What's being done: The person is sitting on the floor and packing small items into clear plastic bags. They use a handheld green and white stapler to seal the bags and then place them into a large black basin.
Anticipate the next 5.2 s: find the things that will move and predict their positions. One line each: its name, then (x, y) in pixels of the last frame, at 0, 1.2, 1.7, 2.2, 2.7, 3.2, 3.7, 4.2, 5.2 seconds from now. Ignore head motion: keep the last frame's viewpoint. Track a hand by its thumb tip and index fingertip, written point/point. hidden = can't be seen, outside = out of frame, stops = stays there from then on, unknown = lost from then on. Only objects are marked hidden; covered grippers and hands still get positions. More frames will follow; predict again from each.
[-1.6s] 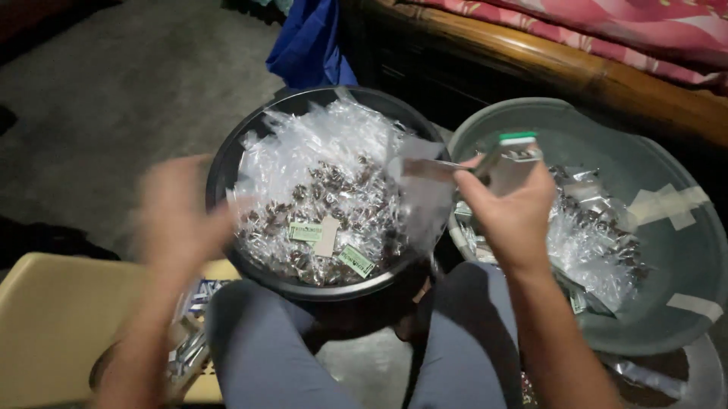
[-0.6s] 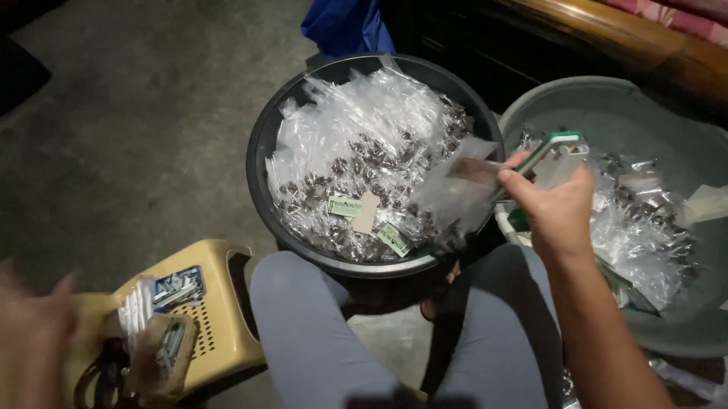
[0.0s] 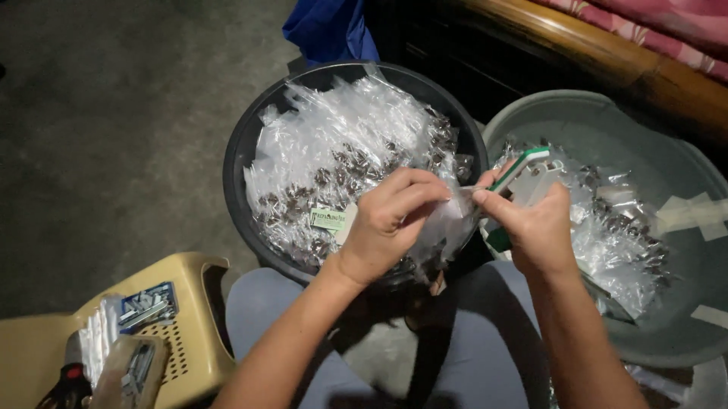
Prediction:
green and white stapler: (523, 180) (507, 158) (498, 171) (481, 144) (500, 154) (510, 173) (527, 171) (525, 160) (550, 154)
bunch of clear filled bags on a card: (446, 227) (432, 207) (422, 207) (440, 214) (426, 191) (443, 180) (457, 170) (462, 176) (466, 177)
left hand: (439, 195)/(455, 195) (430, 184)/(419, 177) (422, 185)/(412, 171) (446, 202)/(440, 195) (414, 175)/(411, 163) (298, 121)/(298, 121) (399, 103)/(384, 97) (480, 112)/(460, 98) (484, 154)/(468, 107)
right hand: (471, 192)/(491, 183) (470, 158)/(487, 146) (455, 179)/(469, 168) (456, 123)/(459, 148) (455, 161)/(471, 154) (464, 178)/(487, 169) (487, 171)/(506, 165) (479, 160)/(497, 152) (496, 155)/(520, 152)

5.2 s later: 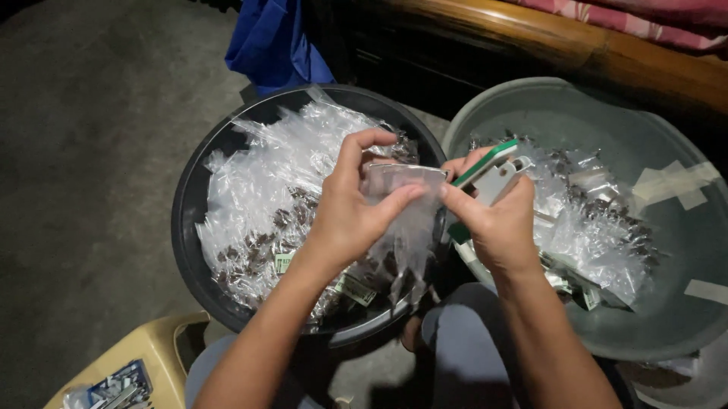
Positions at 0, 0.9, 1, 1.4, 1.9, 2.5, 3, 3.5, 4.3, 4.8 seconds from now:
green and white stapler: (491, 177) (467, 146) (470, 148) (460, 151) (488, 161) (454, 190) (430, 195) (434, 195) (446, 205) (440, 206)
bunch of clear filled bags on a card: (407, 216) (424, 238) (420, 234) (421, 240) (395, 224) (397, 206) (386, 220) (383, 220) (394, 221) (392, 226)
left hand: (419, 190)/(394, 141) (434, 209)/(420, 194) (431, 210)/(418, 192) (430, 212)/(422, 206) (385, 200)/(366, 187) (424, 244)/(359, 168) (370, 219)/(366, 196) (393, 237)/(370, 193) (363, 210)/(365, 203) (394, 229)/(401, 201)
right hand: (435, 185)/(460, 178) (445, 122)/(452, 158) (452, 123)/(458, 155) (432, 133)/(434, 162) (442, 165)/(464, 170) (414, 203)/(431, 187) (405, 206)/(416, 194) (402, 216)/(415, 202) (412, 215)/(429, 203) (408, 215)/(423, 205)

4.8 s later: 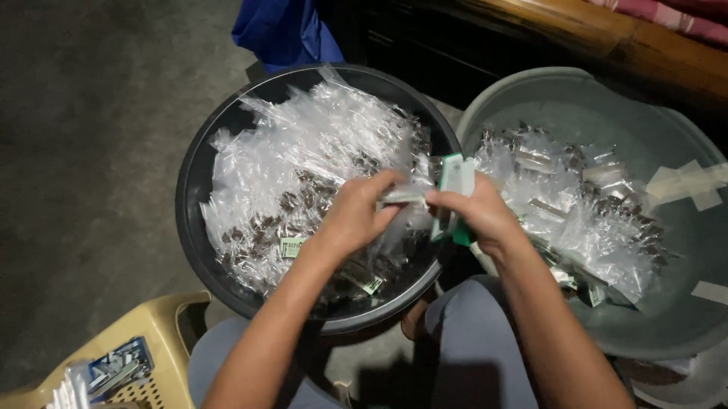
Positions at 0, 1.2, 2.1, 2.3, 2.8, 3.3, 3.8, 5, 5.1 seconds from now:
green and white stapler: (454, 191) (635, 118) (499, 153) (411, 165) (467, 151) (482, 149) (418, 161) (449, 174) (445, 173)
bunch of clear filled bags on a card: (404, 210) (636, 98) hidden hidden hidden hidden hidden hidden hidden
green printed label card: (291, 247) (291, 247) (311, 242) (295, 198) (419, 134) (419, 139) (362, 166) (371, 189) (368, 192)
bunch of clear filled bags: hidden hidden hidden hidden hidden (303, 125) (329, 152) (375, 221) (372, 227)
left hand: (405, 214)/(414, 184) (353, 242)/(357, 233) (295, 254)/(316, 224) (326, 212)/(303, 200) (327, 166)/(324, 183) (310, 127)/(307, 138) (322, 142)/(335, 144) (364, 185)/(371, 185) (362, 199)/(374, 190)
right hand: (421, 199)/(436, 190) (642, 135)/(639, 121) (461, 169)/(468, 156) (378, 199)/(389, 172) (431, 159)/(456, 143) (443, 160)/(462, 144) (389, 171)/(398, 156) (400, 195)/(419, 176) (399, 199)/(417, 177)

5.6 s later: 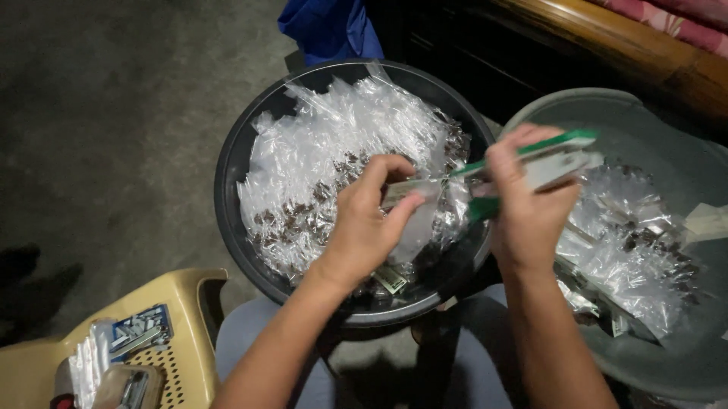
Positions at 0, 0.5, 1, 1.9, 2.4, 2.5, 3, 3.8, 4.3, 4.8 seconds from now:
green and white stapler: (535, 166) (468, 173) (521, 206) (532, 208) (530, 163) (534, 165) (552, 169) (486, 143) (518, 165) (479, 147)
small yellow plastic chair: (114, 352) (114, 352) (69, 406) (6, 376) (44, 345) stops
green printed label card: (407, 192) (407, 212) (450, 220) (477, 204) (465, 154) (471, 158) (483, 163) (413, 154) (425, 190) (424, 203)
bunch of clear filled bags: (419, 225) (416, 251) (441, 258) (455, 243) (446, 194) (448, 194) (465, 194) (410, 191) (413, 243) (427, 246)
left hand: (426, 198)/(415, 171) (412, 220)/(403, 208) (255, 390)/(213, 359) (144, 322)/(102, 304) (297, 141)/(300, 133) (315, 124)/(320, 123) (366, 118)/(359, 124) (410, 211)/(372, 170) (426, 229)/(422, 190) (420, 211)/(422, 200)
right hand: (497, 139)/(514, 144) (449, 147)/(449, 163) (468, 217)/(493, 202) (492, 210)/(518, 195) (488, 163)/(511, 155) (492, 164)/(519, 156) (507, 170)/(523, 161) (437, 156)/(459, 139) (448, 185)/(473, 171) (456, 127)/(456, 157)

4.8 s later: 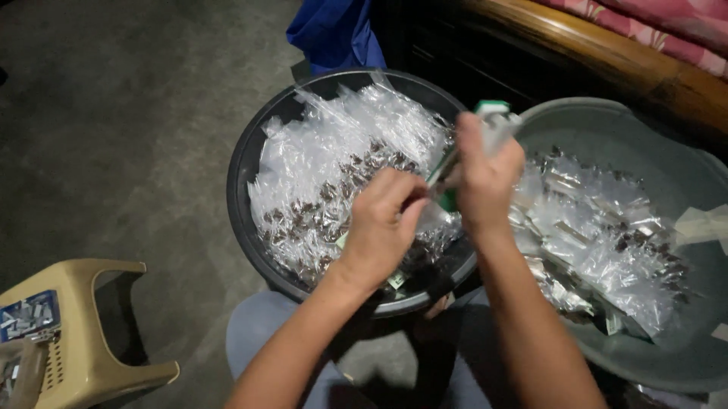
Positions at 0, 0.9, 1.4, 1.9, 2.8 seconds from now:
green and white stapler: (480, 142) (520, 186) (526, 181) (461, 166) (489, 165)
green printed label card: (430, 193) (462, 178) (468, 166) (414, 164) (427, 178)
bunch of clear filled bags: (432, 233) (448, 195) (450, 186) (403, 191) (412, 219)
left hand: (426, 201)/(428, 190) (347, 98)/(344, 103) (323, 106)/(325, 97) (401, 136)/(402, 109) (400, 185)/(426, 178)
right hand: (459, 123)/(459, 151) (469, 200)/(487, 187) (489, 186)/(503, 176) (423, 171)/(435, 160) (436, 181)/(460, 164)

